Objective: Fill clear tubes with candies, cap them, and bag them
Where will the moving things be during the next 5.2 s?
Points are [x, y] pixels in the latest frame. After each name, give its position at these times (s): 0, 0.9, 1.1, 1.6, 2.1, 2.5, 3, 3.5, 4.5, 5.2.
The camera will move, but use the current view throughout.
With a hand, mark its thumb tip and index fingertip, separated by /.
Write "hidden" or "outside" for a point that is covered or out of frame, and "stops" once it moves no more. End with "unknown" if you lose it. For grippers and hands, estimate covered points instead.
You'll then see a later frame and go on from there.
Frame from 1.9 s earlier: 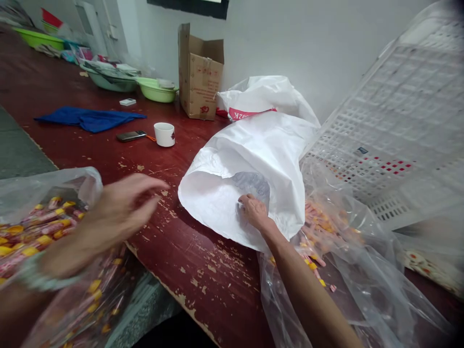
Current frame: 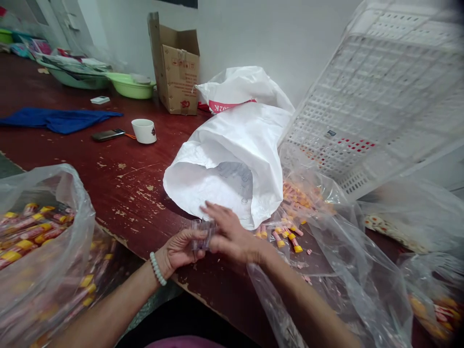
bunch of clear tubes: [202, 235] [215, 224] [219, 227] [246, 247] [256, 265] [240, 247] [251, 251] [262, 269] [239, 252] [255, 265]
yellow cap with pink candy: hidden hidden hidden [301, 247] [274, 259] [251, 238] [263, 243] [255, 242] [241, 240] [257, 253]
yellow cap with pink candy: hidden hidden hidden hidden hidden [308, 224] [311, 235] [276, 261] [250, 243] [266, 256]
left hand: [208, 234]/[212, 227] [231, 243]/[225, 215] [235, 243]/[230, 220] [256, 268]/[258, 245] [259, 284]/[270, 270] [253, 268]/[250, 241] [261, 276]/[261, 249] [271, 293]/[280, 271] [242, 269]/[246, 254] [261, 284]/[265, 263]
right hand: [209, 235]/[206, 203] [215, 234]/[224, 227] [277, 227]/[276, 229] [305, 250]/[300, 243] [293, 282]/[276, 263] [304, 239]/[295, 230] [305, 236]/[302, 233] [279, 270]/[278, 261] [278, 224]/[283, 217] [281, 274]/[280, 252]

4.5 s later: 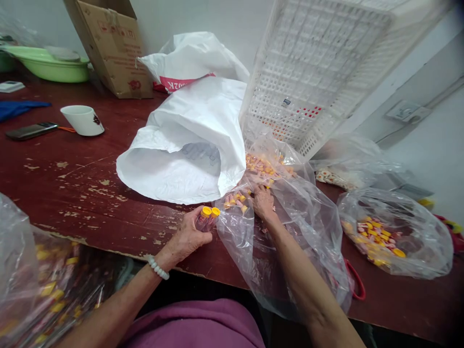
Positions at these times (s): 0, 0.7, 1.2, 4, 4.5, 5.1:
bunch of clear tubes: [206, 221] [219, 227] [208, 221] hidden hidden hidden
yellow cap with pink candy: [207, 211] [219, 217] [215, 217] hidden hidden hidden
yellow cap with pink candy: [215, 212] [227, 217] [208, 210] hidden hidden hidden
yellow cap with pink candy: hidden [235, 220] [217, 212] hidden hidden hidden
left hand: [210, 234]/[213, 221] [225, 240]/[227, 223] [213, 237]/[216, 220] unknown
right hand: [246, 192]/[250, 186] [234, 225]/[232, 208] [256, 206]/[246, 200] [204, 165]/[198, 158] [206, 153]/[211, 148] [202, 180]/[200, 167]

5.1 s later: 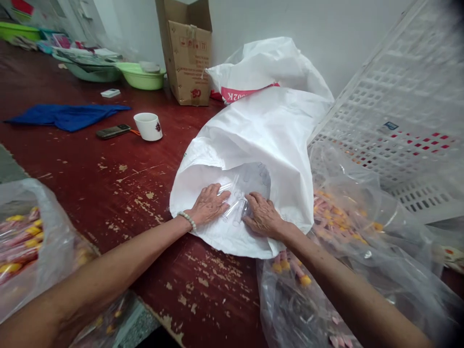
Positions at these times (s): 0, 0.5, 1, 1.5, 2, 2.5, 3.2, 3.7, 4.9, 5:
bunch of clear tubes: [232, 193] [215, 201] [203, 204] [201, 205] [207, 202] [211, 198] [217, 202] [201, 213] [246, 302] [252, 308]
yellow cap with pink candy: hidden hidden hidden hidden hidden hidden hidden hidden [346, 296] [383, 317]
left hand: [227, 204]/[230, 193] [205, 225]/[206, 190] [199, 225]/[195, 201] [197, 224]/[194, 196] [200, 201]/[206, 195] [209, 200]/[204, 195] [215, 227]/[211, 207] [208, 217]/[208, 210] outside/[265, 295] outside/[273, 302]
right hand: [246, 216]/[247, 195] [239, 198]/[227, 188] [218, 194]/[208, 187] [215, 192]/[207, 189] [226, 182]/[224, 175] [210, 213]/[221, 204] [227, 185]/[221, 182] [226, 218]/[231, 206] [340, 292]/[337, 285] [367, 314]/[362, 299]

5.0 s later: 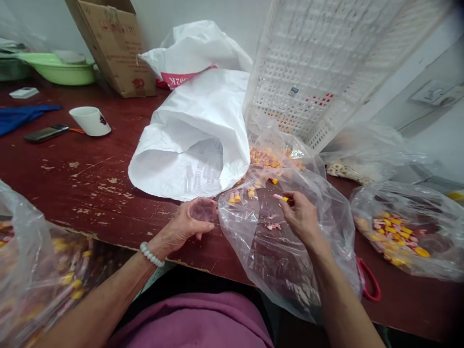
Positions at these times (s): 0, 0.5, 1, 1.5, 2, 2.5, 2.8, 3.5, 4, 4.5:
bunch of clear tubes: [202, 210] [221, 222] [222, 218] [227, 217] [213, 210] [219, 208] [225, 217] [200, 207] [215, 209] [222, 218]
yellow cap with pink candy: [283, 198] [237, 214] [232, 209] [235, 209] [222, 199] [230, 202] [223, 202] [207, 204] [224, 210] [230, 222]
yellow cap with pink candy: hidden hidden hidden hidden hidden [269, 190] [234, 211] [209, 195] [225, 200] [231, 213]
yellow cap with pink candy: hidden hidden hidden hidden hidden hidden hidden hidden [270, 191] [236, 204]
left hand: [218, 226]/[218, 206] [232, 241]/[236, 222] [233, 234]/[234, 217] [235, 233]/[241, 217] [225, 225]/[223, 212] [232, 226]/[231, 210] [232, 234]/[237, 216] [215, 218]/[211, 201] [225, 223]/[224, 205] [232, 233]/[237, 213]
right hand: [276, 199]/[276, 195] [251, 218]/[242, 203] [252, 231]/[232, 211] [250, 233]/[232, 206] [266, 186]/[264, 182] [268, 190]/[267, 188] [239, 221]/[239, 211] [266, 192]/[264, 189] [269, 193]/[266, 185] [239, 209]/[235, 198]

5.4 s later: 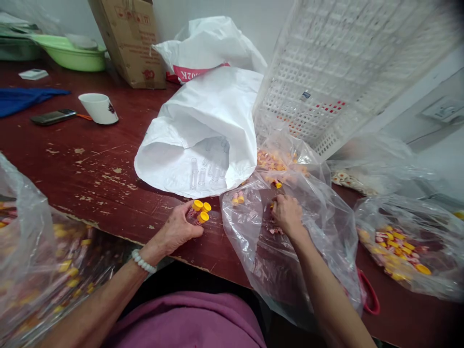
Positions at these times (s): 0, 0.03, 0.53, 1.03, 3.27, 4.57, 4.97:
bunch of clear tubes: [195, 216] [193, 216] [195, 216] [212, 214] hidden hidden hidden
yellow cap with pink candy: [204, 217] [202, 216] [204, 216] [221, 216] hidden hidden hidden
yellow cap with pink candy: [207, 207] [205, 207] [207, 207] [223, 206] hidden hidden hidden
yellow cap with pink candy: [198, 205] [196, 205] [197, 205] [214, 203] hidden hidden hidden
left hand: [205, 229]/[206, 216] [203, 228]/[205, 215] [205, 227]/[205, 214] [221, 227]/[222, 213] [48, 168]/[54, 156] [189, 181]/[185, 177] [189, 187]/[188, 177]
right hand: [272, 200]/[271, 200] [269, 199]/[270, 200] [230, 205]/[229, 198] [276, 194]/[272, 191] [193, 169]/[192, 163] [183, 174]/[185, 168] [216, 175]/[216, 173]

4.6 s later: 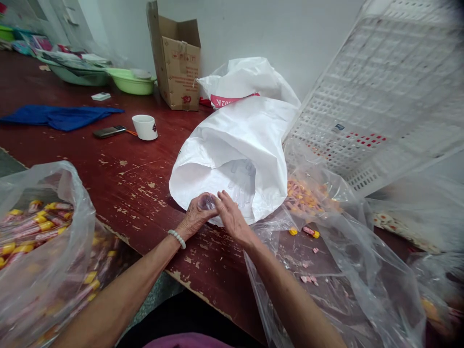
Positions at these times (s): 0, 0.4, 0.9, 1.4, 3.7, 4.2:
bunch of clear tubes: [207, 203] [210, 203] [222, 215] [234, 232] [246, 246] [270, 270]
yellow cap with pink candy: [313, 233] [313, 233] [313, 233] [309, 224] [263, 242] [288, 270]
yellow cap with pink candy: hidden hidden hidden hidden [321, 233] [315, 249]
left hand: [220, 207]/[216, 201] [218, 212]/[218, 201] [231, 230]/[227, 213] [242, 247]/[247, 228] [263, 262]/[257, 243] [279, 288]/[283, 270]
right hand: [217, 200]/[217, 192] [244, 200]/[242, 198] [234, 223]/[232, 205] [311, 232]/[304, 228] [314, 230]/[311, 226] [328, 251]/[301, 234]

